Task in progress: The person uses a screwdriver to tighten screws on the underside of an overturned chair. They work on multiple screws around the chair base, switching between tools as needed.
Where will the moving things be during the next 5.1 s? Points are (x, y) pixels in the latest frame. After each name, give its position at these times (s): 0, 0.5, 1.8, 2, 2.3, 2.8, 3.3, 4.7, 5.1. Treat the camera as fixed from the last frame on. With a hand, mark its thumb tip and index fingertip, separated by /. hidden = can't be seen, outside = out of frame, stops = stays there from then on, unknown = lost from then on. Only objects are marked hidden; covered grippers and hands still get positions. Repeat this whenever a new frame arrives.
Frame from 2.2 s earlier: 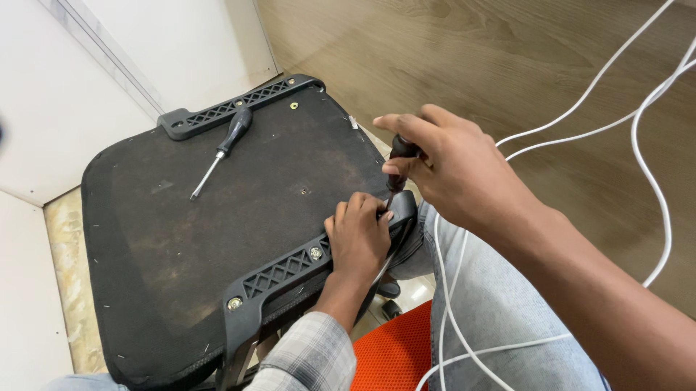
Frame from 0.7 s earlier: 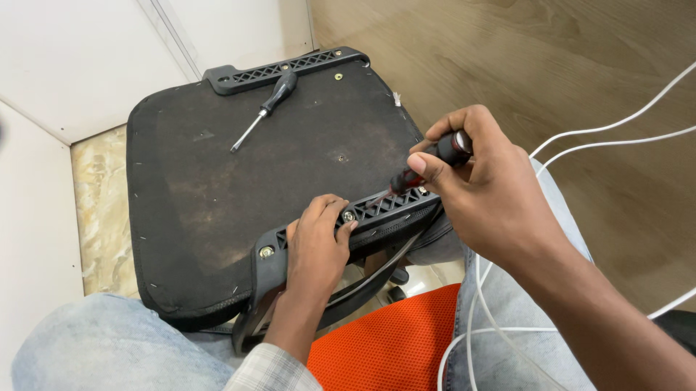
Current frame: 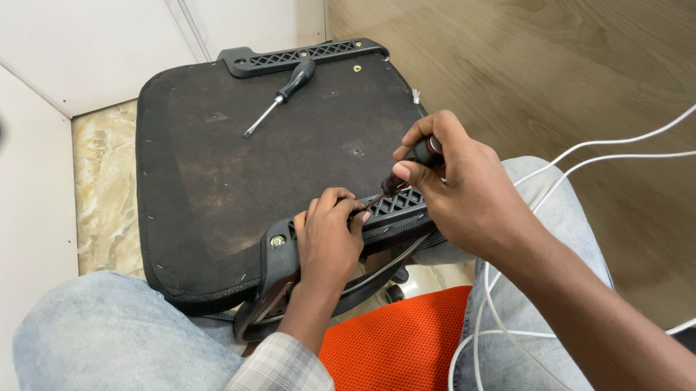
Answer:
black and red screwdriver: (400, 178) (383, 173) (363, 179) (384, 160) (382, 170) (377, 175) (385, 166) (376, 181) (370, 153)
left hand: (364, 216)/(362, 209) (395, 194)/(371, 170) (406, 181)/(397, 186) (410, 174)/(393, 163) (410, 175)/(398, 177) (407, 166)/(397, 172) (405, 171)/(395, 176) (411, 157)/(400, 163) (393, 147)/(390, 167)
right hand: (400, 167)/(414, 152) (375, 154)/(396, 139) (362, 200)/(330, 150) (371, 175)/(385, 144) (390, 178)/(364, 148) (379, 186)/(360, 158) (377, 181)/(374, 148) (399, 205)/(358, 145) (367, 192)/(345, 151)

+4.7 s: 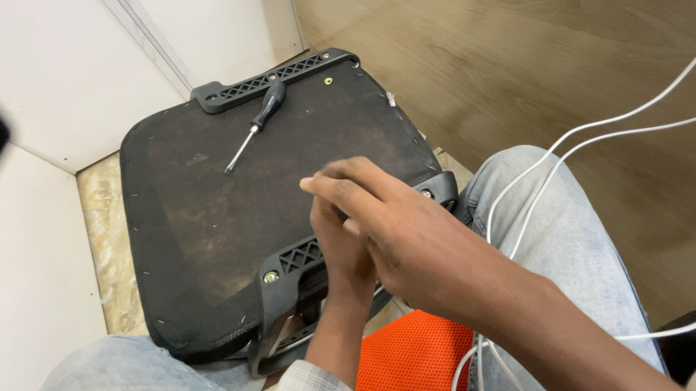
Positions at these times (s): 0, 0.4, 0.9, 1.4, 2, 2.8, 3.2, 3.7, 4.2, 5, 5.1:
black and red screwdriver: (341, 215) (336, 183) (339, 196) (339, 193) (330, 211) (326, 208) (331, 206) (332, 204) (337, 187) (326, 195) (334, 179)
left hand: (378, 180)/(371, 186) (363, 169)/(365, 187) (365, 181)/(368, 183) (327, 180)/(346, 178) (373, 198)/(369, 197) (369, 179)/(367, 189) (375, 185)/(373, 185) (375, 182)/(373, 191) (352, 168)/(350, 167) (368, 179)/(360, 177) (347, 169)/(342, 156)
right hand: (362, 243)/(308, 191) (331, 231)/(301, 194) (334, 210)/(318, 183) (333, 220)/(332, 178) (331, 220)/(290, 187) (343, 228)/(289, 184) (344, 212)/(294, 193) (348, 218)/(295, 190) (331, 208)/(319, 165) (328, 205)/(285, 167) (330, 207)/(323, 158)

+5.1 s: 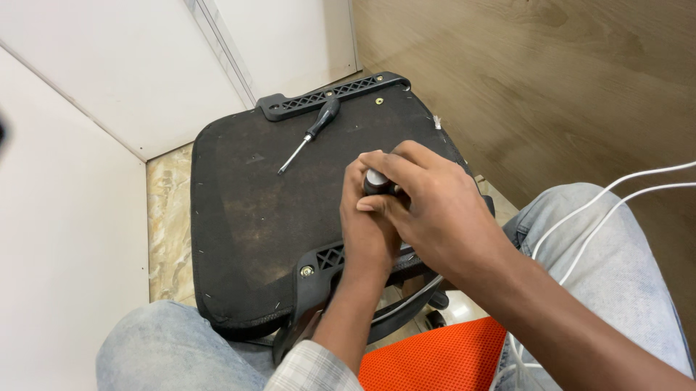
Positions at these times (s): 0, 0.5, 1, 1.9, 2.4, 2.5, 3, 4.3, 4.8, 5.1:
black and red screwdriver: (376, 186) (380, 186) (377, 201) (368, 206) (369, 201) (374, 192) (381, 204) (364, 204) (378, 198) (372, 212)
left hand: (388, 178)/(385, 165) (399, 185)/(381, 169) (382, 185)/(392, 180) (398, 179)/(398, 187) (396, 190)/(395, 187) (397, 193)/(382, 177) (389, 176)/(401, 179) (404, 191)/(406, 196) (398, 191)/(394, 192) (409, 202)/(408, 205)
right hand: (371, 210)/(369, 165) (371, 208)/(377, 172) (369, 213)/(352, 174) (367, 217)/(338, 173) (366, 216)/(350, 173) (374, 213)/(383, 185) (360, 223)/(351, 180) (375, 213)/(342, 178) (370, 219)/(359, 182) (373, 221)/(335, 190)

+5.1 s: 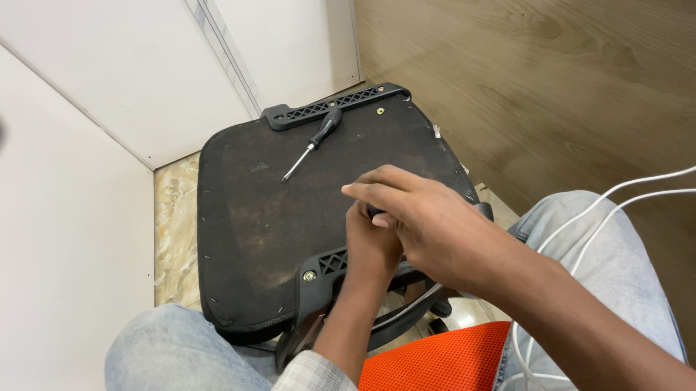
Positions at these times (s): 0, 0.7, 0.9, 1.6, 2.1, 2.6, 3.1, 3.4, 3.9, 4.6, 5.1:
black and red screwdriver: (374, 211) (385, 213) (389, 197) (374, 210) (371, 209) (374, 200) (374, 207) (379, 197) (380, 209) (379, 209) (384, 197)
left hand: (411, 202)/(409, 205) (420, 197)/(419, 196) (400, 201)/(396, 190) (408, 200)/(405, 212) (388, 195)/(394, 195) (405, 206)/(391, 196) (393, 186)/(400, 189) (403, 198)/(392, 194) (384, 198)/(394, 199) (406, 203)/(405, 213) (403, 195)/(392, 193)
right hand: (375, 217)/(338, 188) (363, 223)/(342, 189) (374, 214)/(370, 181) (368, 220)/(342, 179) (360, 227)/(352, 183) (372, 217)/(359, 188) (363, 225)/(355, 181) (387, 212)/(379, 182) (372, 222)/(361, 194) (390, 213)/(355, 185) (384, 210)/(375, 177)

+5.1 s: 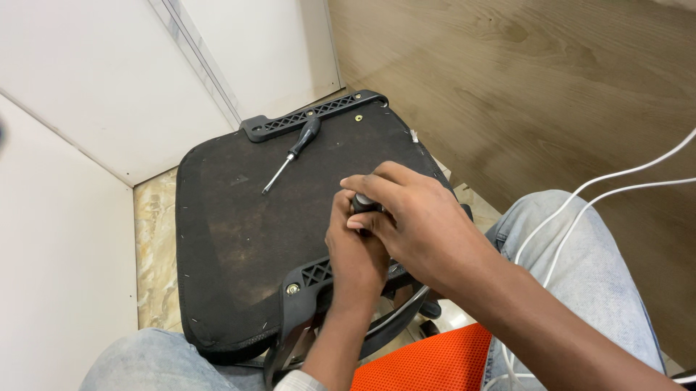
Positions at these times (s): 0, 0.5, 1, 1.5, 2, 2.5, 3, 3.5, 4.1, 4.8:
black and red screwdriver: (362, 209) (359, 223) (350, 226) (352, 219) (356, 207) (357, 202) (356, 219) (361, 223) (358, 218) (345, 226)
left hand: (381, 205)/(371, 203) (364, 197)/(375, 199) (363, 194)/(375, 204) (391, 210)/(388, 217) (382, 204)/(381, 203) (383, 195)/(382, 186) (385, 219)/(382, 215) (370, 254)/(367, 243) (367, 254)/(361, 243) (365, 246)/(362, 239)
right hand: (361, 222)/(352, 190) (348, 234)/(327, 180) (336, 240)/(311, 190) (353, 230)/(310, 189) (373, 217)/(342, 186) (360, 216)/(339, 180) (347, 241)/(305, 193) (355, 240)/(332, 187) (355, 239)/(315, 167) (347, 240)/(304, 201)

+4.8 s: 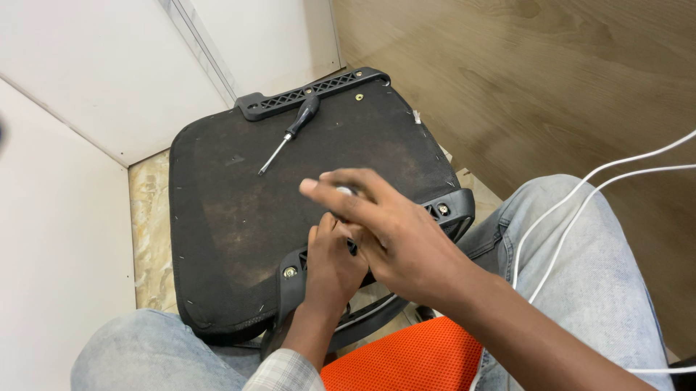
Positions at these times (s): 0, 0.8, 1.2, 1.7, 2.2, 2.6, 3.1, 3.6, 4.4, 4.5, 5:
black and red screwdriver: (347, 213) (354, 205) (363, 204) (342, 206) (372, 200) (379, 191) (360, 202) (371, 206) (358, 202) (364, 196) (355, 196)
left hand: (367, 234)/(363, 227) (371, 245)/(360, 230) (373, 245)/(361, 234) (370, 241)/(363, 234) (376, 239)/(365, 234) (376, 243)/(365, 233) (395, 225)/(373, 201) (397, 207)/(390, 205) (390, 193)/(396, 199) (387, 190)/(386, 192) (384, 194)/(380, 202)
right hand: (349, 227)/(304, 185) (351, 214)/(316, 179) (347, 216)/(336, 163) (335, 216)/(298, 171) (376, 202)/(335, 154) (366, 195)/(361, 138) (360, 205)/(329, 166) (381, 221)/(346, 188) (377, 222)/(331, 177) (376, 208)/(339, 170) (373, 221)/(321, 197)

